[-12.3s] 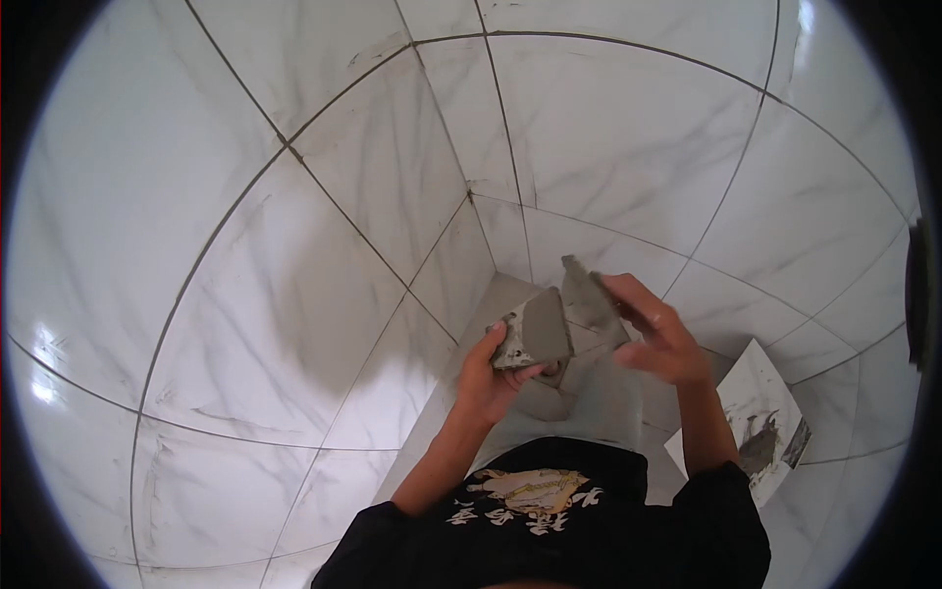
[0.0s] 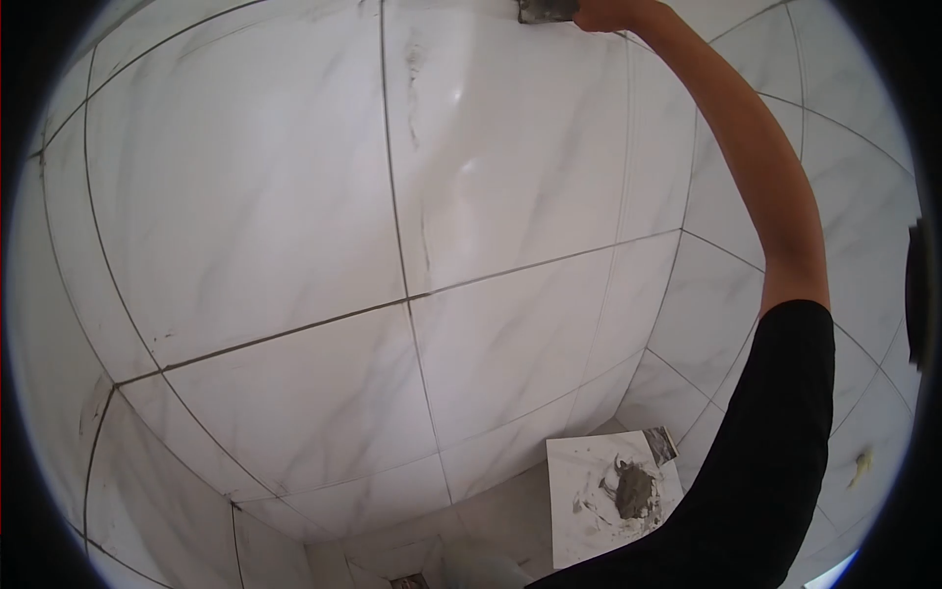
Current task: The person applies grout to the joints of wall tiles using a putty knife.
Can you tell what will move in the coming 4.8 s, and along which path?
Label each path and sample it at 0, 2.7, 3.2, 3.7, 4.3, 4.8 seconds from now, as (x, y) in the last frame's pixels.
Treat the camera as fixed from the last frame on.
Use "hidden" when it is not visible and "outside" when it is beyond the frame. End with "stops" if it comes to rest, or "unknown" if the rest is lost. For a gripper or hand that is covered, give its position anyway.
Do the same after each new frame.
grout-covered gray scraper: hidden hidden hidden (664, 70) (635, 10) (633, 84)

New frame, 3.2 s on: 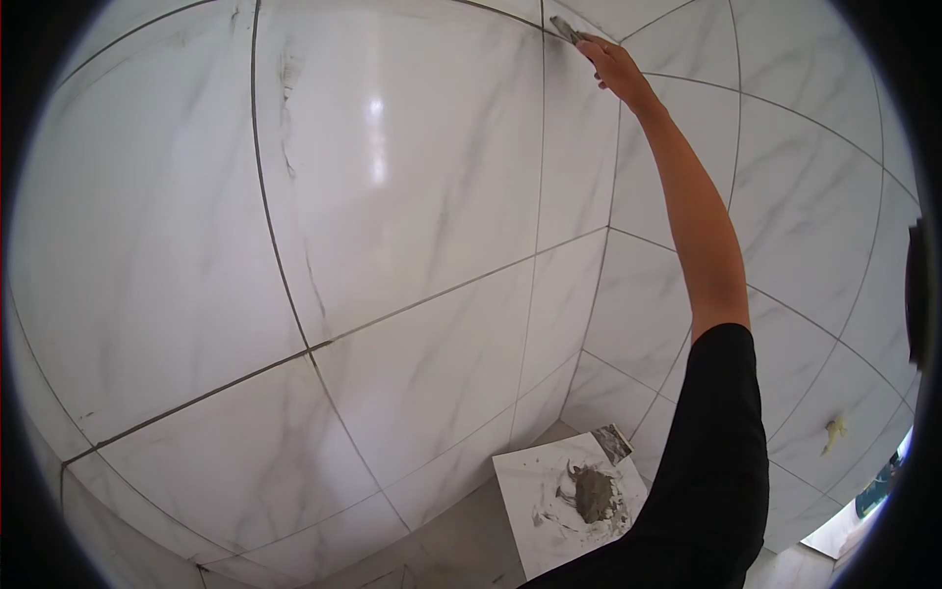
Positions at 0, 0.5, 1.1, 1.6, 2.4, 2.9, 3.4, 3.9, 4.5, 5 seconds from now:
grout-covered gray scraper: hidden hidden hidden hidden hidden hidden hidden hidden outside (394, 561)
grout-covered gray scraper: hidden (586, 61) outside (549, 79) (585, 20) (560, 8) (571, 111) (590, 90) (580, 168) (442, 550)

